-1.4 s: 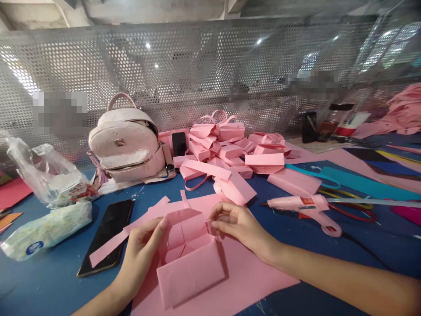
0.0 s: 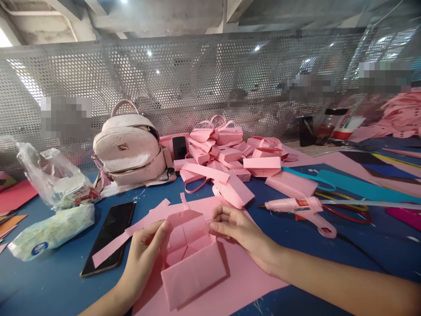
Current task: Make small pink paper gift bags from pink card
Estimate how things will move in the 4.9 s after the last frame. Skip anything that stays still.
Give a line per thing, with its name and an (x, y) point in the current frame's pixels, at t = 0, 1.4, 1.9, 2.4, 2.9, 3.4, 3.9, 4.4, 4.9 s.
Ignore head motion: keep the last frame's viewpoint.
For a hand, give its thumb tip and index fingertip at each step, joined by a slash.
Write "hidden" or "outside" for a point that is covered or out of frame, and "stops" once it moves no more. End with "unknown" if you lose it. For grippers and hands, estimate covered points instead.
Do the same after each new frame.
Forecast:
small pink paper gift bag: (191, 258) (192, 260) (192, 260) (193, 261) (193, 262) (194, 264) (198, 266) (186, 261) (187, 259)
left hand: (169, 222)/(158, 248) (168, 222)/(160, 249) (169, 223)/(158, 248) (169, 223)/(158, 249) (170, 223)/(160, 248) (170, 223)/(161, 253) (174, 229)/(165, 257) (166, 220)/(156, 247) (166, 219)/(156, 248)
right hand: (207, 222)/(215, 219) (207, 226)/(213, 225) (207, 232)/(213, 225) (206, 233)/(212, 227) (207, 233)/(213, 227) (206, 233)/(211, 227) (204, 243)/(210, 227) (218, 205)/(217, 215) (216, 219)/(216, 225)

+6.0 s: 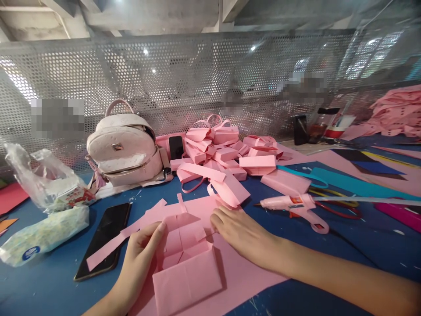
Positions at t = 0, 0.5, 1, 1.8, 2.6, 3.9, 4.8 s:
right hand: (227, 227)/(217, 232) (218, 213)/(219, 218) (213, 221)/(206, 223) (210, 228)/(206, 232) (207, 228)/(207, 234) (213, 230)/(221, 237) (211, 228)/(216, 235)

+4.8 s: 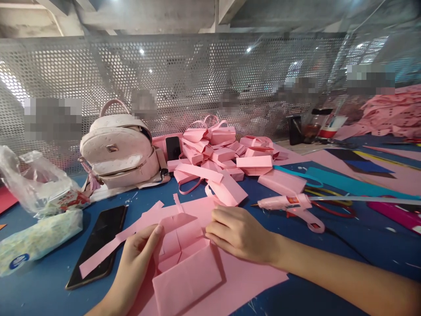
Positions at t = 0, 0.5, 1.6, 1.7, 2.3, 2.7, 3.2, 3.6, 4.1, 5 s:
small pink paper gift bag: (185, 262) (180, 272) (183, 267) (183, 267) (184, 265) (183, 265) (183, 264) (182, 265) (176, 260) (167, 231)
left hand: (162, 224)/(153, 250) (164, 225)/(156, 252) (165, 226)/(158, 251) (164, 226)/(156, 250) (163, 225)/(155, 250) (164, 225)/(154, 249) (164, 225)/(156, 249) (164, 224)/(154, 248) (156, 221)/(153, 240) (163, 249)/(177, 240)
right hand: (209, 231)/(213, 237) (207, 245)/(223, 254) (202, 239)/(203, 247) (203, 239)/(204, 247) (202, 233)/(206, 239) (203, 237)/(207, 242) (203, 234)/(206, 240) (203, 231)/(207, 237) (207, 226)/(212, 234) (214, 221)/(206, 228)

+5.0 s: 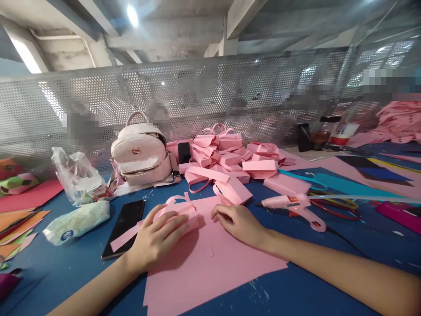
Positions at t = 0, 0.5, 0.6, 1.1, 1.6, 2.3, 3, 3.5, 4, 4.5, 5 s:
small pink paper gift bag: (182, 217) (177, 217) (177, 216) (177, 218) (170, 211) (184, 232) (176, 212) (175, 192) (178, 210) stops
narrow pink paper strip: (187, 197) (187, 197) (187, 197) (187, 197) (187, 197) (206, 244) (204, 239) (200, 235) (207, 243) (202, 253) (219, 259)
left hand: (179, 230)/(190, 224) (182, 224)/(161, 189) (182, 222)/(158, 186) (176, 216)/(161, 186) (170, 208)/(146, 183) (189, 238)/(199, 224) (175, 212)/(170, 177) (185, 181)/(185, 167) (196, 227)/(200, 232) (179, 244)/(165, 261) (215, 280)/(206, 277)
right hand: (221, 215)/(214, 220) (210, 238)/(203, 241) (209, 245)/(200, 248) (209, 247)/(204, 250) (208, 246)/(206, 247) (211, 255)/(207, 259) (210, 258)/(207, 262) (211, 258)/(207, 261) (222, 261)/(213, 265) (228, 246)/(226, 250) (222, 245)/(228, 242)

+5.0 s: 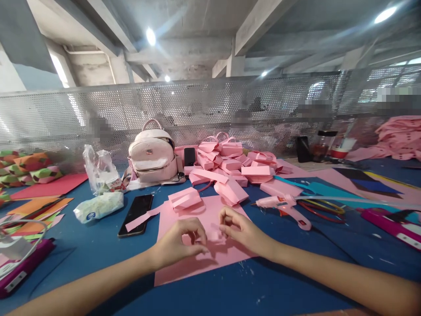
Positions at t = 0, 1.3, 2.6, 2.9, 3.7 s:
narrow pink paper strip: (214, 235) (197, 222) (199, 219) stops
left hand: (210, 248)/(203, 248) (206, 221)/(206, 215) (203, 214)/(203, 209) stops
right hand: (217, 226)/(223, 226) (203, 224)/(198, 227) (203, 224)/(203, 227) (202, 223)/(200, 227) (202, 223)/(202, 223)

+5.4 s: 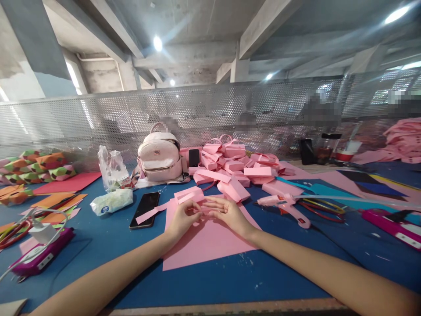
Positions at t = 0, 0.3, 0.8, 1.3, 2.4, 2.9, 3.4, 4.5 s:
narrow pink paper strip: (203, 212) (203, 212) (203, 215) (205, 210) (209, 219) (207, 216) (207, 214) (211, 215)
right hand: (207, 213)/(204, 198) (207, 212)/(204, 201) (206, 215)/(203, 207) (208, 211)/(208, 203) (207, 210)/(210, 215) (206, 214)/(209, 217) (210, 206)/(212, 213) (212, 205)/(213, 210)

